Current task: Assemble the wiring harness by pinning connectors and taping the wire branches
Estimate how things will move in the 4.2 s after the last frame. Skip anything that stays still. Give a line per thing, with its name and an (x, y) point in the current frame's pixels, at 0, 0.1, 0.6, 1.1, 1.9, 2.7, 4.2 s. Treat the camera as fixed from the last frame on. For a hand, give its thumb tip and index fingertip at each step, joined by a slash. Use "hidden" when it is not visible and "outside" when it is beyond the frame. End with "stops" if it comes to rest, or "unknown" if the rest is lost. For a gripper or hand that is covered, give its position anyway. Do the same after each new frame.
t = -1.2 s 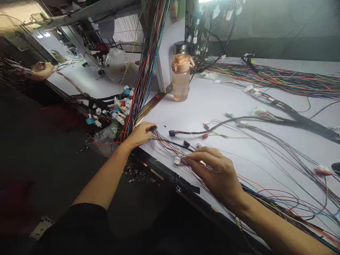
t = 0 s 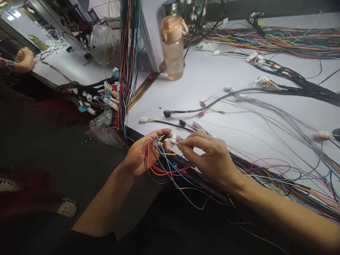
black connector with multicolored wire bundle: (160, 140) (163, 141) (164, 145) (170, 141) (174, 143) (176, 142) (176, 153)
left hand: (162, 143)/(171, 131) (164, 145)/(173, 133) (170, 147)/(172, 133) (173, 145)/(169, 125) (169, 146)/(171, 126) (174, 146)/(182, 134) (177, 160)/(178, 145)
right hand: (182, 145)/(178, 148) (183, 146)/(178, 149) (179, 150)/(176, 152) (181, 147)/(177, 152) (179, 148)/(178, 152) (183, 148)/(180, 150) (183, 157)/(179, 157)

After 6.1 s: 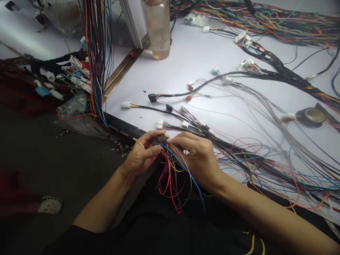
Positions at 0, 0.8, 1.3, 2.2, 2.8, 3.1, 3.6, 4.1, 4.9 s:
black connector with multicolored wire bundle: (161, 141) (144, 120) (150, 126) (148, 125) (152, 127) (153, 127) (154, 131) (156, 136) (155, 128)
left hand: (162, 149)/(163, 134) (140, 126)/(146, 111) (144, 133)/(153, 116) (141, 122)/(151, 119) (143, 130)/(152, 119) (147, 131)/(153, 121) (151, 140)/(157, 123) (154, 144)/(156, 126) (153, 136)/(157, 118)
right hand: (170, 144)/(164, 149) (173, 105)/(171, 111) (170, 124)/(167, 125) (168, 126)/(166, 135) (173, 128)/(170, 137) (173, 128)/(169, 136) (170, 135)/(165, 134) (169, 136)/(166, 141) (170, 131)/(176, 149)

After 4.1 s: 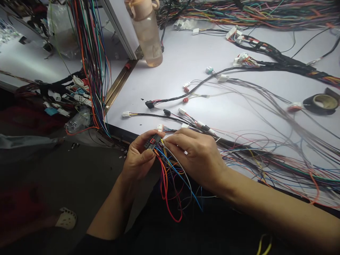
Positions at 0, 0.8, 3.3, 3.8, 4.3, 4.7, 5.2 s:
black connector with multicolored wire bundle: (154, 142) (152, 135) (129, 23) (131, 10) (122, 66) (120, 92) (119, 103)
left hand: (152, 151)/(154, 132) (150, 143)/(153, 125) (139, 31)/(157, 35) (137, 18)/(155, 23) (132, 68)/(137, 73) (128, 98)/(133, 99) (129, 111)/(134, 112)
right hand: (167, 141)/(165, 147) (166, 136)/(175, 153) unknown

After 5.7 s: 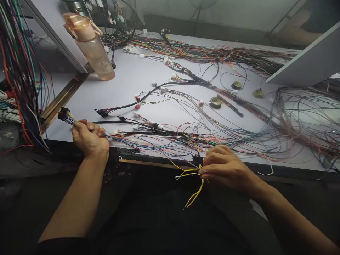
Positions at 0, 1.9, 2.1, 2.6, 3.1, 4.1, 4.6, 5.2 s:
black connector with multicolored wire bundle: (64, 114) (43, 119) (53, 124) (56, 125) (63, 123) (58, 111) (87, 104) (89, 95)
black-taped harness branches with white connectors: (189, 75) (189, 75) (189, 75) (189, 75) (189, 75) (189, 75) (188, 73) (187, 66)
left hand: (77, 122)/(84, 123) (58, 132)/(53, 136) (70, 132)/(68, 137) (80, 129)/(77, 133) (88, 129)/(84, 125) (71, 118)/(70, 115) (105, 117)/(103, 111) (102, 109)/(101, 99)
right hand: (202, 174)/(201, 174) (179, 157)/(176, 148) (183, 151)/(185, 151) (184, 148)/(183, 148) (182, 160)/(179, 145) (151, 137)/(142, 130) (185, 83)/(186, 79) (184, 68)/(183, 69)

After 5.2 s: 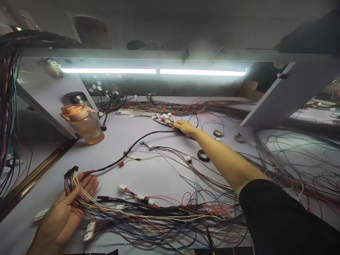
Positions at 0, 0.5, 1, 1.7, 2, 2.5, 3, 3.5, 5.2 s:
black connector with multicolored wire bundle: (71, 174) (66, 177) (67, 176) (68, 175) (70, 174) (57, 180) (38, 171) (53, 163) (119, 139)
black-taped harness branches with white connectors: (173, 124) (172, 124) (176, 127) (171, 129) (170, 129) (171, 131) stops
left hand: (83, 186)/(85, 174) (81, 189)/(81, 178) (81, 192)/(81, 179) (81, 188)/(82, 179) (81, 188)/(82, 179) (78, 190)/(78, 182) (49, 194)/(77, 179) (58, 190)/(80, 194) (119, 159)/(124, 163)
right hand: (170, 126)/(170, 125) (171, 125)/(170, 126) (176, 125)/(176, 126) (169, 135)/(169, 134) (166, 131)/(170, 135) (143, 134)/(145, 136) (27, 168)/(36, 177) (45, 162)/(49, 175) unknown

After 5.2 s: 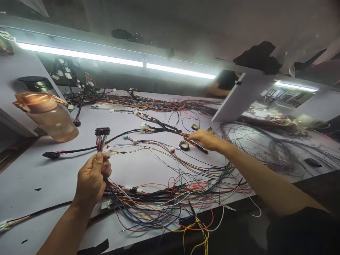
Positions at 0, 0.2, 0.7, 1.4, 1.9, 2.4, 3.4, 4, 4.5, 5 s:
black connector with multicolored wire bundle: (102, 132) (102, 134) (104, 136) (110, 142) (115, 141) (123, 142) (142, 151) (123, 139) (122, 141) (93, 138)
roll of black tape: (184, 145) (184, 145) (161, 146) (121, 158) (123, 159) (126, 157) (129, 162) (124, 161) (128, 163) (113, 158)
left hand: (103, 153)/(108, 157) (106, 153)/(110, 157) (103, 157)/(112, 161) (106, 159)/(115, 168) (111, 160)/(116, 169) (114, 164)/(117, 172) (131, 170)/(131, 175) (118, 162)/(123, 165) (114, 158)/(117, 166) (102, 157)/(104, 157)

